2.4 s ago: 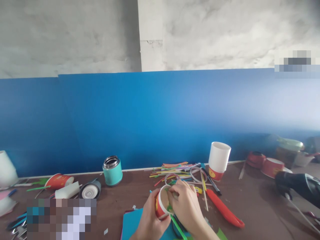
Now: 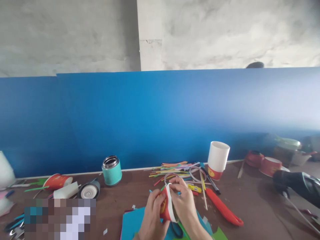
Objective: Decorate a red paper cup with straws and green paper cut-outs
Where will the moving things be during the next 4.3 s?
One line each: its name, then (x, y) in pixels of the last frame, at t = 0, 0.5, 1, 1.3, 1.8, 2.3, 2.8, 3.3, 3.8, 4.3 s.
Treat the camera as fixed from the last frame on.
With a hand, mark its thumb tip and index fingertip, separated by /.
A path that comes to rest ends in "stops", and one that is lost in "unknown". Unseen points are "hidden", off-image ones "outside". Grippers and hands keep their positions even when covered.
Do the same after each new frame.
red paper cup: (167, 204) (168, 204) (169, 207) (164, 197) (158, 191) (158, 191) (157, 194) (157, 196) (155, 195) (162, 200)
green bent straw: (176, 219) (182, 229) (179, 229) (165, 199) (149, 182) (149, 182) (154, 179) (154, 192) (157, 187) (166, 191)
left hand: (161, 213)/(164, 195) (161, 212)/(164, 197) (167, 218)/(168, 198) (169, 207)/(166, 191) (167, 202)/(159, 182) (168, 200)/(161, 185) (163, 195)/(160, 187) (168, 204)/(159, 187) (162, 201)/(151, 183) (171, 209)/(164, 186)
right hand: (170, 187)/(166, 192) (169, 185)/(168, 185) (172, 189)/(174, 196) (173, 184)/(168, 186) (173, 193)/(169, 201) (173, 195)/(175, 203) (176, 193)/(178, 198) (169, 204)/(172, 211) (178, 183)/(183, 191) (169, 196)/(168, 191)

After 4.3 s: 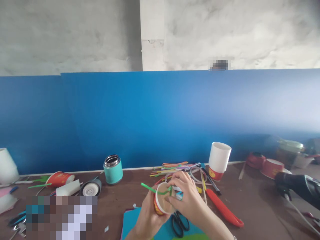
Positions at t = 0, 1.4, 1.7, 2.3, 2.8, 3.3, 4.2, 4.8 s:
red paper cup: (163, 199) (168, 207) (167, 203) (160, 191) (164, 188) (167, 186) (166, 196) (165, 197)
green bent straw: (167, 191) (169, 197) (168, 197) (160, 182) (163, 182) (166, 177) (158, 187) (162, 188)
left hand: (171, 208)/(164, 186) (181, 228)/(175, 194) (177, 218)/(168, 192) (167, 198)/(160, 185) (166, 199)/(156, 181) (157, 186)/(158, 188) (160, 190)/(159, 191) (163, 191)/(162, 192)
right hand: (170, 195)/(168, 191) (171, 206)/(169, 211) (174, 200)/(165, 189) (174, 182)/(170, 170) (160, 204)/(158, 190) (167, 201)/(163, 191) (169, 188)/(162, 183) (170, 179)/(169, 183)

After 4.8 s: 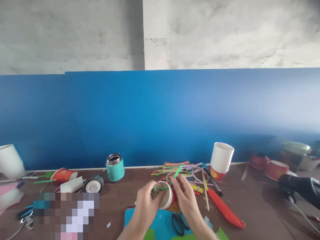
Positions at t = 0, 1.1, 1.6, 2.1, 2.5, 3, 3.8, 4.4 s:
red paper cup: (166, 196) (159, 203) (162, 192) (164, 192) (162, 197) (160, 198) (163, 214) (162, 216)
green bent straw: (164, 187) (159, 188) (162, 175) (161, 177) (158, 183) (158, 184) (164, 192) (166, 190)
left hand: (165, 190)/(164, 191) (158, 180)/(160, 184) (149, 176)/(150, 169) (152, 177)/(157, 181) (154, 179)/(158, 176) (154, 176)/(158, 183) (162, 184)/(166, 193) (165, 187)/(171, 189)
right hand: (172, 178)/(171, 182) (156, 211)/(155, 197) (161, 193)/(158, 185) (163, 196)/(159, 182) (161, 201)/(157, 188) (171, 179)/(165, 178) (166, 186)/(168, 194) (163, 191)/(170, 203)

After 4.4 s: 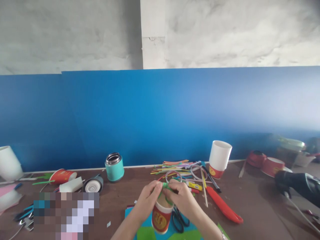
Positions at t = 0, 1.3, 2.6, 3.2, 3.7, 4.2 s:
red paper cup: (162, 213) (158, 193) (143, 182) (155, 176) (144, 166) (144, 167)
green bent straw: (166, 189) (159, 175) (145, 169) (164, 176) (146, 157) (146, 158)
left hand: (164, 185)/(170, 187) (154, 178)/(151, 168) (148, 170)/(148, 170) (152, 186)/(143, 165) (148, 171)/(142, 168) (148, 169)/(138, 167)
right hand: (163, 189)/(169, 201) (157, 207)/(158, 193) (186, 199)/(179, 194) (187, 207)/(179, 202) (187, 209)/(179, 203) (186, 210)/(178, 200)

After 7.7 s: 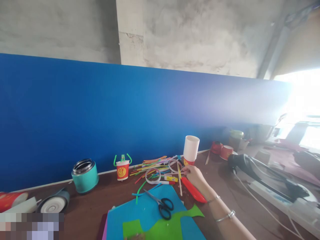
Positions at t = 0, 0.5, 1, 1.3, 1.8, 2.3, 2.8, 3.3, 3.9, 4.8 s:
white marker with red end: (166, 183) (166, 183) (161, 177) (161, 176) (139, 186) (140, 182) (160, 187) (145, 216) (155, 207) (152, 212)

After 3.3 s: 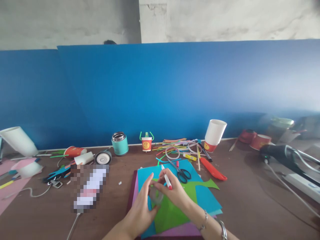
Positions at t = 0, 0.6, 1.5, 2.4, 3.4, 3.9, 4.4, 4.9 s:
clear tape roll: (156, 195) (161, 212) (162, 215) (163, 216) (163, 216) stops
white marker with red end: (166, 178) (174, 174) (172, 178) (172, 178) (168, 182) (169, 182) (169, 180) (164, 185)
left hand: (155, 204)/(152, 176) (160, 229)/(167, 200) (158, 221)/(162, 198) (163, 227)/(165, 210) (157, 226)/(164, 205) outside/(167, 214) outside/(169, 212) outside/(169, 214)
right hand: (156, 184)/(160, 179) (167, 175)/(168, 173) (165, 179)/(165, 178) (165, 175)/(163, 177) (162, 181)/(159, 183) (161, 181)/(159, 182) (162, 179)/(158, 180) (158, 177)/(159, 188)

